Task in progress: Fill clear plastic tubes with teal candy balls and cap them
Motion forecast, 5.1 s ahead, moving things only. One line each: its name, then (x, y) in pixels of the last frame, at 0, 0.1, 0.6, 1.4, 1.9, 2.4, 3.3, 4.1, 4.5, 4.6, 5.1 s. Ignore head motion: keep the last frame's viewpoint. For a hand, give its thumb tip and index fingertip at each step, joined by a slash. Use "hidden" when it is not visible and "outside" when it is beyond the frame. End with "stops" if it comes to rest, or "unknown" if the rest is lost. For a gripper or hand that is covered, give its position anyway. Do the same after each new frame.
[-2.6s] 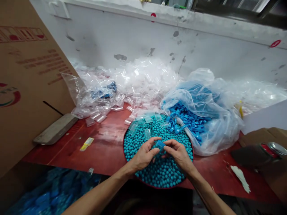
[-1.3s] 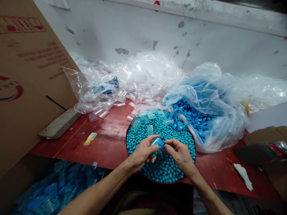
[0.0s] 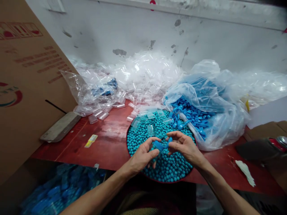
clear candy tube with blue cap: (156, 150) (157, 148) (157, 150) (111, 142) (109, 133) stops
left hand: (160, 150)/(160, 141) (161, 150)/(160, 138) (160, 148)/(160, 141) (116, 138)/(111, 129) (157, 140)/(159, 139) (156, 137)/(158, 135) (159, 140)/(160, 133) (160, 141)/(159, 129) (158, 141)/(158, 133) (158, 144)/(159, 135) (158, 144)/(158, 130)
right hand: (168, 142)/(166, 136) (166, 142)/(163, 136) (154, 161)/(156, 138) (164, 138)/(161, 131) (164, 137)/(160, 135) (174, 124)/(173, 124) (162, 132)/(160, 131) (162, 134)/(158, 131) (164, 143)/(158, 136) (165, 142)/(160, 134) (152, 158)/(157, 131)

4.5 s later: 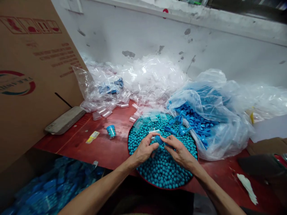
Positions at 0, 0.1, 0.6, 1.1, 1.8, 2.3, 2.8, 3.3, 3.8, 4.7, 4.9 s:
clear candy tube with blue cap: (157, 144) (157, 145) (158, 146) (157, 149) (132, 144) (116, 141) stops
clear candy tube with blue cap: (154, 133) (154, 133) (154, 133) (154, 133) (154, 134) (157, 140) (161, 137) (163, 137) (160, 137) (161, 140) (160, 141)
left hand: (160, 144)/(161, 136) (161, 148)/(162, 139) (160, 147)/(162, 134) (161, 146)/(161, 139) (126, 133)/(127, 126) (154, 144)/(155, 142) (157, 140)/(156, 139) (164, 142)/(163, 140) (162, 139)/(162, 138) (164, 140)/(164, 131) (163, 140)/(163, 135)
right hand: (166, 147)/(160, 140) (167, 146)/(163, 138) (152, 162)/(160, 134) (151, 156)/(159, 138) (157, 138)/(155, 130) (170, 140)/(168, 134) (165, 140)/(164, 138) (170, 132)/(169, 128) (169, 136)/(166, 129) (168, 138)/(162, 137) (168, 143)/(162, 142)

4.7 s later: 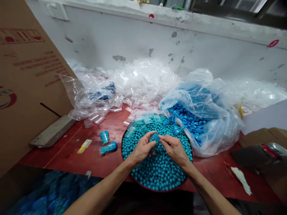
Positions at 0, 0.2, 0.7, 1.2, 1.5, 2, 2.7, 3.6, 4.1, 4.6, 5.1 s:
clear candy tube with blue cap: (154, 142) (153, 143) (154, 142) (150, 156) (149, 152) (108, 136) (113, 135) stops
left hand: (158, 142)/(157, 133) (157, 142)/(157, 137) (157, 143)/(156, 131) (156, 151)/(154, 149) (152, 147)/(151, 142) (111, 134)/(109, 129) (158, 140)/(159, 136) (156, 135)/(158, 133) (155, 137)/(156, 135) (158, 141)/(159, 132) (156, 137)/(157, 131)
right hand: (161, 140)/(156, 139) (161, 145)/(155, 144) (154, 149)/(154, 134) (147, 168)/(149, 146) (147, 168)/(154, 136) (158, 136)/(155, 133) (161, 140)/(161, 140) (163, 131)/(159, 130) (162, 133)/(161, 136) (161, 132)/(160, 137) (162, 134)/(160, 135)

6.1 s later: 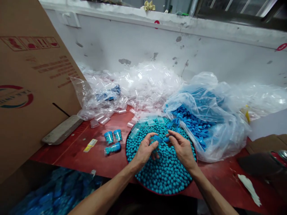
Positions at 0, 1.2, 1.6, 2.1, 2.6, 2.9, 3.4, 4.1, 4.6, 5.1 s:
clear candy tube with blue cap: (156, 147) (157, 155) (118, 138) (91, 133) stops
clear candy tube with blue cap: hidden hidden hidden (159, 137) (162, 138) (152, 139) (152, 138) (155, 140) (158, 141) (158, 143)
left hand: (159, 141)/(158, 136) (162, 151)/(162, 148) (122, 138)/(122, 131) (159, 143)/(159, 137) (160, 140)/(162, 137) (158, 137)/(157, 136) (158, 137)/(158, 135) (158, 140)/(159, 137) (159, 143)/(161, 133) (161, 142)/(160, 135)
right hand: (170, 136)/(167, 131) (154, 167)/(156, 141) (166, 144)/(165, 134) (161, 141)/(161, 137) (166, 133)/(163, 134) (172, 126)/(169, 127) (168, 134)/(164, 130) (164, 137)/(165, 137) (162, 137)/(164, 139) (162, 137)/(163, 140)

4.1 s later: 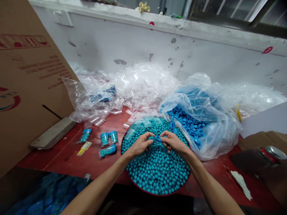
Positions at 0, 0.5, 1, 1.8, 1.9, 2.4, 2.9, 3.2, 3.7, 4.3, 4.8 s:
clear candy tube with blue cap: (151, 141) (154, 142) (154, 144) (155, 144) (154, 145) (147, 141) (106, 138) (98, 143) stops
clear plastic tube: hidden hidden hidden hidden hidden hidden (137, 160) (137, 160) (146, 146) (148, 141) (141, 177)
left hand: (154, 141)/(155, 138) (155, 144)/(157, 134) (157, 143)/(157, 136) (157, 143)/(157, 133) (158, 144)/(158, 135) (148, 139)/(149, 134) (109, 136)/(109, 128) (137, 152)/(138, 145) (148, 148)/(151, 144) (152, 139)/(151, 136) (144, 180)/(148, 169)
right hand: (160, 138)/(161, 138) (158, 138)/(160, 140) (158, 138)/(159, 140) (153, 161)/(155, 134) (152, 158)/(155, 135) (149, 154)/(150, 134) (143, 155)/(140, 147) (157, 137)/(154, 132) (171, 132)/(169, 127) (150, 143)/(147, 136) (154, 181)/(145, 172)

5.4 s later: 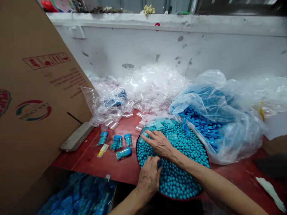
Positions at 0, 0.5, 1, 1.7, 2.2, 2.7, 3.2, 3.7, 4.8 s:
clear plastic tube: (159, 163) (160, 149) (169, 149) hidden hidden hidden (170, 150) (171, 150) (173, 150)
left hand: (159, 167)/(161, 161) (161, 152)/(160, 146) (168, 153)/(167, 141) (172, 154)/(170, 145) (174, 157)/(169, 142) (169, 153)/(170, 145) (169, 158)/(171, 144) (169, 158)/(171, 142) (170, 159)/(171, 140)
right hand: (152, 143)/(143, 138) (162, 147)/(157, 141) (174, 155)/(171, 156) (176, 137)/(173, 133) unknown

